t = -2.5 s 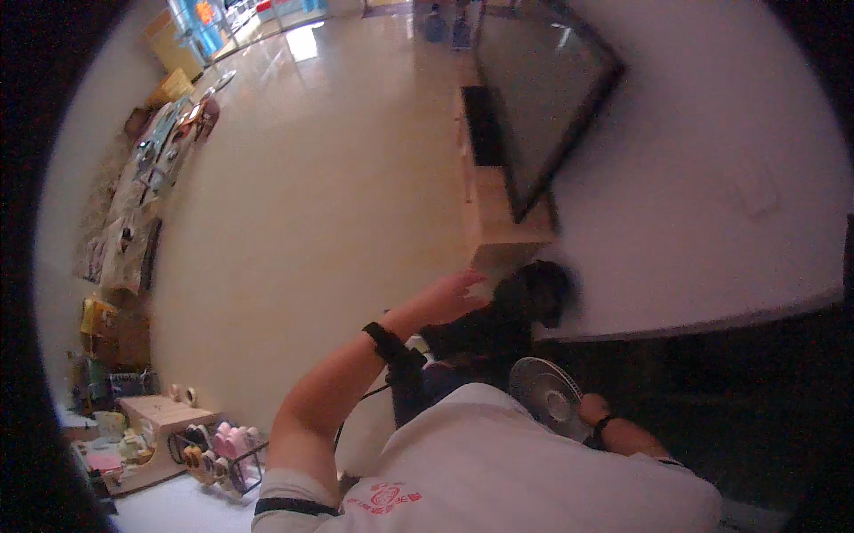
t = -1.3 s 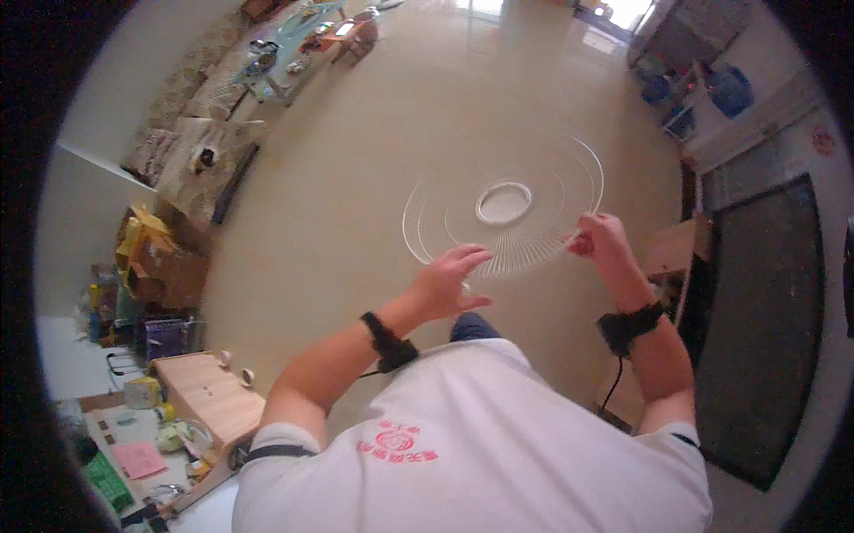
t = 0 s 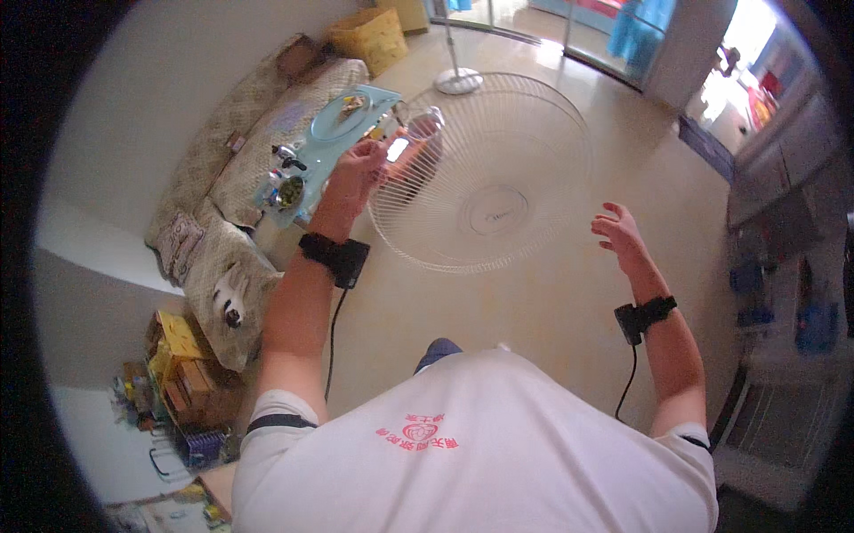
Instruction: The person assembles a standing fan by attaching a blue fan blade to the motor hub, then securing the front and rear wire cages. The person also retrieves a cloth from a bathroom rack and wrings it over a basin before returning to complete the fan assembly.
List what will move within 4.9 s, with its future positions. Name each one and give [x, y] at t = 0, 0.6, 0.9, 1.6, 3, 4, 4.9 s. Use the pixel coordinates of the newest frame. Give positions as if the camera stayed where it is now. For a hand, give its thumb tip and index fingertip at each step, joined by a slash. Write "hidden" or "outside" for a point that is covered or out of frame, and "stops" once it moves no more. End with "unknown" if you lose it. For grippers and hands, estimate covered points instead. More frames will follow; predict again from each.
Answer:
white wire front fan grille: [483, 180] [487, 94] [487, 55] [444, 14] [427, 65] [423, 17] [430, 4]
blue-gray plastic fan rim ring: [340, 116] [340, 116] [340, 116] [340, 116] [345, 112] [369, 30] [398, 18]
left hand: [382, 147]/[381, 157] [450, 81]/[445, 84] [456, 49]/[451, 52] [404, 32]/[400, 34] [373, 127]/[372, 128] [350, 39]/[346, 43] [364, 22]/[366, 26]
right hand: [594, 221]/[604, 206] [549, 93]/[551, 79] [523, 52]/[532, 47] [472, 2]/outside [446, 45]/[445, 39] [446, 8]/[451, 4] outside

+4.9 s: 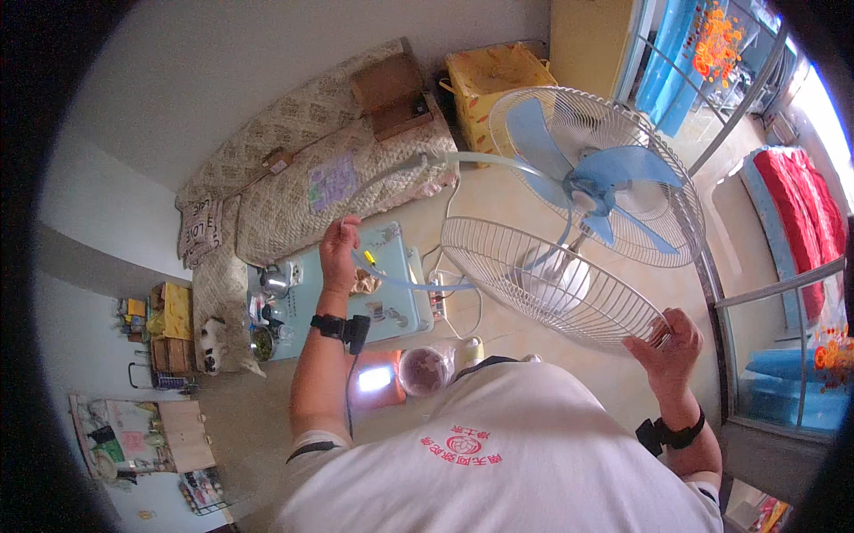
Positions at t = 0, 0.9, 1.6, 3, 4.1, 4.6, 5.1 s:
white wire front fan grille: [550, 282] [557, 261] [579, 197] [568, 185] [576, 189] [573, 189] [570, 195]
blue-gray plastic fan rim ring: [460, 221] [533, 238] [592, 172] [578, 160] [593, 167] [583, 167] [577, 165]
left hand: [345, 225]/[357, 224] [422, 177]/[437, 175] [487, 98]/[497, 94] [493, 108]/[495, 106] [493, 98]/[500, 95] [504, 106]/[506, 111] [500, 115]/[509, 110]
right hand: [623, 337]/[656, 333] [631, 330]/[658, 336] [649, 294]/[669, 299] [655, 274]/[674, 273] [676, 256]/[666, 271] [687, 255]/[676, 269] [692, 250]/[680, 267]

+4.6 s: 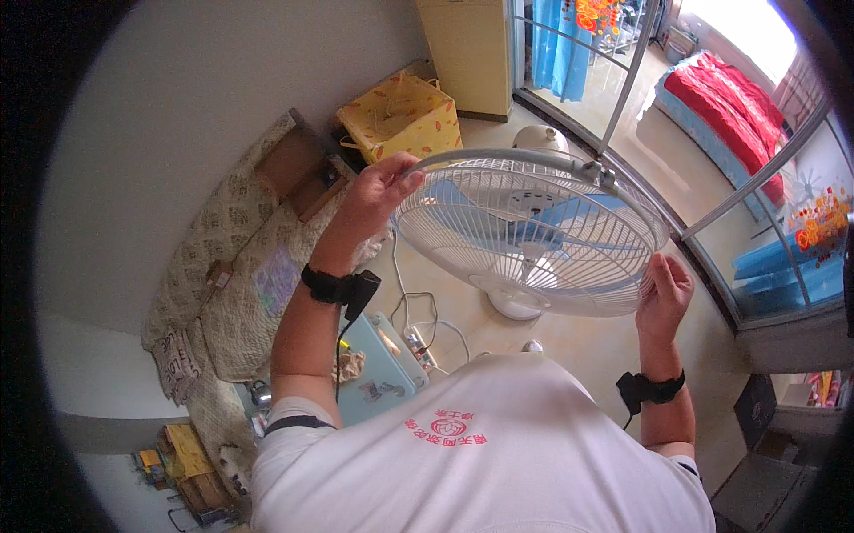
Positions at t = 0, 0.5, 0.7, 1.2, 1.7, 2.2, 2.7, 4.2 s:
white wire front fan grille: [526, 240] [525, 247] [527, 247] [532, 252] [530, 247] [534, 246] [537, 248] [540, 254]
blue-gray plastic fan rim ring: [531, 220] [526, 221] [529, 222] [530, 225] [528, 227] [532, 229] [531, 231] [554, 234]
left hand: [422, 177]/[426, 178] [421, 188]/[428, 175] [424, 192]/[428, 177] [430, 190]/[422, 185] [421, 189]/[416, 179] [421, 188]/[416, 179] [420, 186]/[417, 177] [430, 202]/[419, 210]
right hand: [659, 254]/[651, 271] [661, 246]/[654, 266] [661, 244]/[655, 264] [658, 247]/[652, 266] [651, 243]/[646, 263] [650, 244]/[646, 265] [650, 248]/[646, 267] [629, 291]/[639, 257]

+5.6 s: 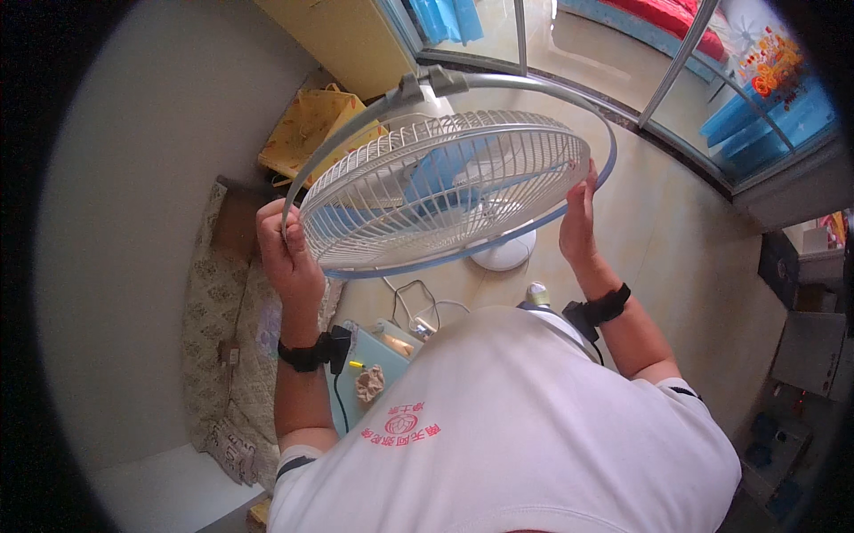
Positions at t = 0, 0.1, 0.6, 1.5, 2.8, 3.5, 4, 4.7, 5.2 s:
white wire front fan grille: [444, 203] [449, 207] [451, 219] [441, 221] [440, 284] [458, 285] [460, 283] stops
blue-gray plastic fan rim ring: [448, 175] [456, 183] [462, 207] [431, 243] [429, 234] [460, 254] stops
left hand: [294, 223]/[299, 219] [300, 228]/[303, 224] [320, 244]/[314, 238] [305, 248]/[307, 246] [377, 275]/[365, 275] [388, 276]/[382, 272] [389, 276]/[383, 274] [394, 272]/[387, 269] [395, 270]/[387, 269]
right hand: [579, 184]/[583, 154] [590, 186]/[586, 155] [599, 193]/[596, 164] [603, 192]/[588, 165] [474, 277]/[519, 268] [493, 279]/[538, 272] [500, 277]/[544, 270] [504, 273]/[543, 270] [506, 274]/[544, 270]

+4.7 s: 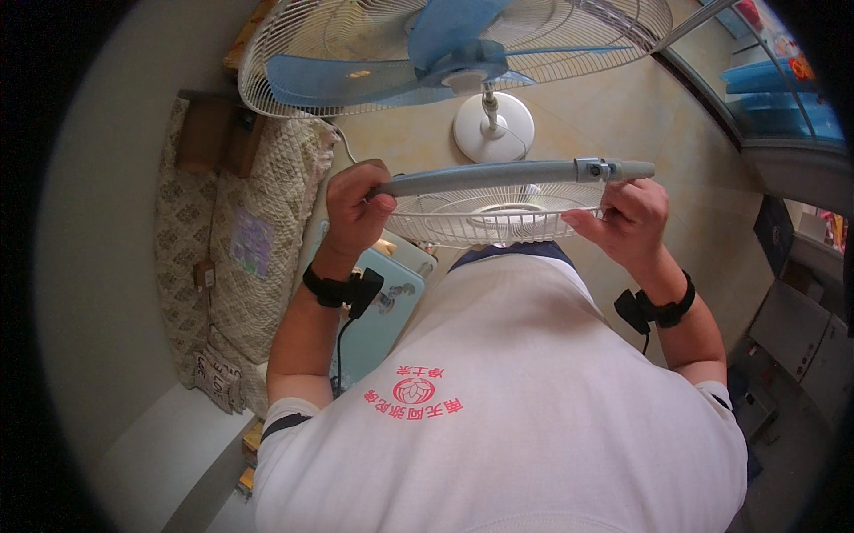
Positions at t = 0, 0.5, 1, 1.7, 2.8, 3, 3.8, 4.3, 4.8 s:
white wire front fan grille: [499, 217] [498, 216] [504, 215] [509, 211] [515, 211] [518, 210] [519, 210] [520, 210] [495, 219]
left hand: [398, 203]/[382, 191] [399, 199]/[383, 190] [404, 198]/[389, 191] [411, 195]/[394, 188] [418, 195]/[404, 186] [419, 194]/[407, 185] [427, 195]/[410, 187] [432, 198]/[412, 189] [433, 214]/[402, 201]

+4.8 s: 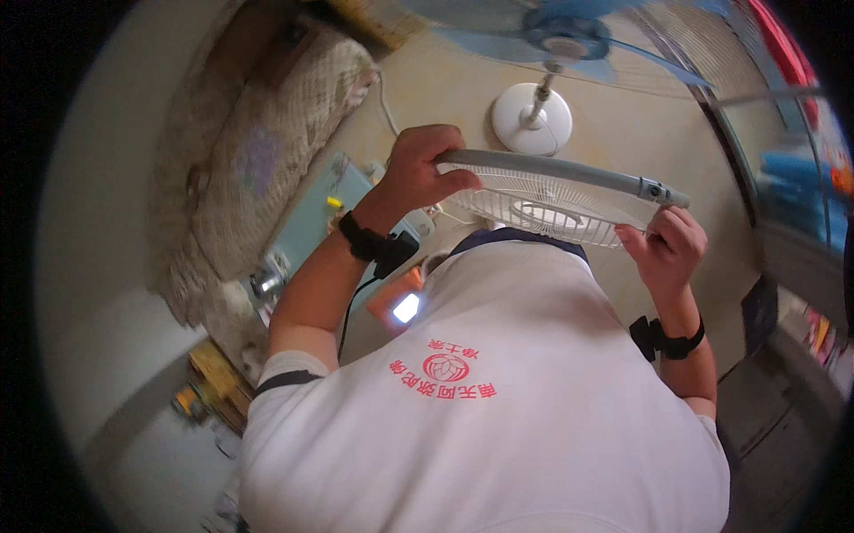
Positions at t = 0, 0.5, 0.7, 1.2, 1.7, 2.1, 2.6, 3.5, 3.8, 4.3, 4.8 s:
white wire front fan grille: [544, 213] [510, 253] [494, 266] [426, 279] [393, 265] [379, 225] [358, 246] [329, 255] [333, 250] [341, 260] [355, 243]
blue-gray plastic fan rim ring: [563, 169] [485, 218] [446, 241] [389, 283] [341, 255] [341, 255] [331, 256] [317, 279] [314, 273] stops
left hand: [483, 186]/[453, 161] [457, 274]/[432, 267] [422, 294]/[407, 292] [372, 317]/[361, 318] [374, 295]/[354, 284] [360, 269]/[365, 265] [343, 286]/[352, 288] [334, 285]/[345, 281] [332, 283]/[342, 278] [333, 280]/[346, 277] [338, 287]/[352, 288]
right hand: [609, 227]/[653, 244] [556, 243]/[599, 229] [514, 260]/[547, 238] [424, 280]/[417, 229] [374, 288]/[378, 250] [370, 280]/[359, 250] [384, 282]/[359, 265] [339, 274]/[315, 236] [327, 244]/[354, 202] [325, 232]/[349, 217] [373, 218]/[382, 212]

